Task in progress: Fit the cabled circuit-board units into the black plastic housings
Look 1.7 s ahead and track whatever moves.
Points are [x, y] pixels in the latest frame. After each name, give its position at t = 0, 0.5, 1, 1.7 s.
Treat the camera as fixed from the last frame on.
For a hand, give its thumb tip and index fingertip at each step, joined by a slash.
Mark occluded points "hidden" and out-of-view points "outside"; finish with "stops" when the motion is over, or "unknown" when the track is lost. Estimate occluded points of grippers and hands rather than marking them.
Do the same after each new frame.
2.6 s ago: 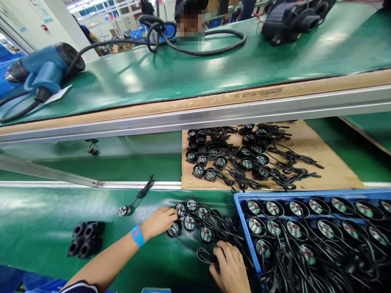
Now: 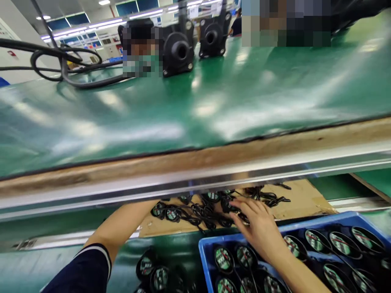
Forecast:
bunch of housed units with cables: [153, 273] outside [160, 289] outside
right hand: [231, 212]/[229, 204] outside outside/[190, 286] outside

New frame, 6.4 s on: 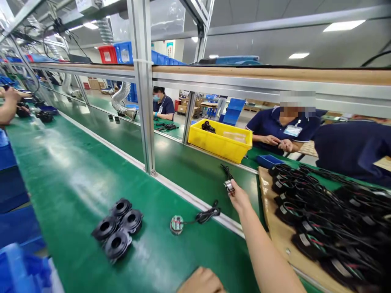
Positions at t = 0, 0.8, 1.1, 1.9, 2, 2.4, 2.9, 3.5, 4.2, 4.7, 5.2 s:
cabled circuit-board unit: [230, 187] hidden hidden outside outside outside outside outside outside outside outside
black plastic housing: [118, 246] [118, 246] [118, 246] [118, 246] [118, 246] [118, 246] [134, 273] outside outside outside outside

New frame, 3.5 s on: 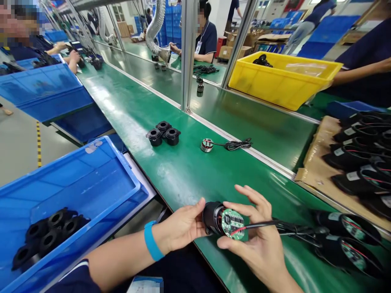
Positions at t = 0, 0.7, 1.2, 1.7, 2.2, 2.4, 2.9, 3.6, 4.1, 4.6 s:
cabled circuit-board unit: [231, 223] [232, 218] [201, 210] [227, 211] [204, 205] [197, 199] [196, 200] [194, 202] [204, 194] [255, 172]
black plastic housing: [213, 217] [214, 212] [197, 211] [213, 204] [200, 205] [195, 201] [194, 202] [193, 201] [203, 193] [256, 173]
left hand: [205, 198]/[214, 211] [176, 177]/[183, 176] [173, 176]/[173, 170] [174, 176]/[174, 170] [175, 177]/[174, 170] [174, 177]/[174, 170] [185, 206]/[185, 181] [196, 214]/[200, 193] [205, 206]/[205, 179] [257, 187]/[259, 164]
right hand: [218, 238]/[227, 205] [199, 219]/[221, 189] [200, 225]/[200, 197] [198, 208]/[208, 187] [195, 209]/[202, 190] [194, 209]/[200, 190] [191, 212]/[201, 187] [225, 216]/[222, 207] [235, 218]/[237, 217] [345, 232]/[342, 212]

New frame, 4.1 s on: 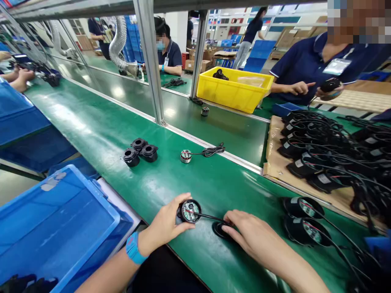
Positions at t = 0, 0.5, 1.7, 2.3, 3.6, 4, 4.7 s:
cabled circuit-board unit: [190, 211] [231, 178] [286, 152] [286, 152] hidden hidden hidden
black plastic housing: [188, 212] [232, 180] [283, 155] [283, 155] hidden hidden hidden
cabled circuit-board unit: [205, 112] [205, 112] hidden hidden [198, 230] [199, 233] [201, 237]
left hand: [192, 227]/[188, 196] [235, 193]/[232, 170] unknown
right hand: [222, 230]/[224, 228] [305, 221]/[298, 203] unknown

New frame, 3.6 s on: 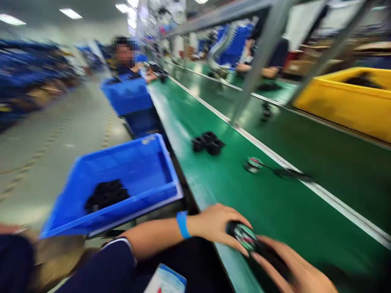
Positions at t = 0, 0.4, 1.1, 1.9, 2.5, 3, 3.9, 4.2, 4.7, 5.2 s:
cabled circuit-board unit: [244, 237] [245, 239] [248, 242] [248, 243] [246, 242] [246, 241] [248, 244] [248, 240] [254, 246] [250, 244]
left hand: [256, 268]/[260, 239] [255, 264]/[255, 232] [260, 260]/[260, 235] [248, 253]/[264, 231] [250, 256]/[261, 234] [246, 258]/[259, 223] [245, 249]/[253, 214] [248, 248]/[251, 209] [252, 248]/[256, 228] [248, 241]/[252, 224]
right hand: [251, 249]/[247, 235] [260, 251]/[256, 236] [261, 252]/[259, 238] [257, 248]/[259, 235] [257, 248]/[259, 238] [255, 248]/[256, 230] [238, 237]/[249, 229] [239, 237]/[250, 226] [242, 249]/[254, 229] [243, 245]/[255, 230]

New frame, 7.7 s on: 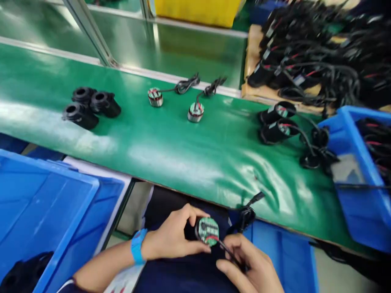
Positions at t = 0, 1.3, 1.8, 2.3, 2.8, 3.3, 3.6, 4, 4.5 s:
cabled circuit-board unit: [208, 231] [227, 229] [231, 210] [236, 184] [245, 144] [212, 175] [206, 180] [188, 166] [174, 164]
black plastic housing: [106, 103] [106, 103] [106, 103] [150, 123] [199, 169] [196, 181] [192, 179] [187, 171] [174, 166]
left hand: [215, 265]/[194, 232] [227, 243]/[212, 242] [140, 125]/[126, 112] [125, 115]/[139, 119] [182, 155]/[201, 170] [191, 156]/[197, 176] [187, 154]/[191, 178] [177, 172]/[171, 148] [188, 178]/[169, 149]
right hand: [218, 268]/[225, 260] [228, 239]/[235, 224] unknown

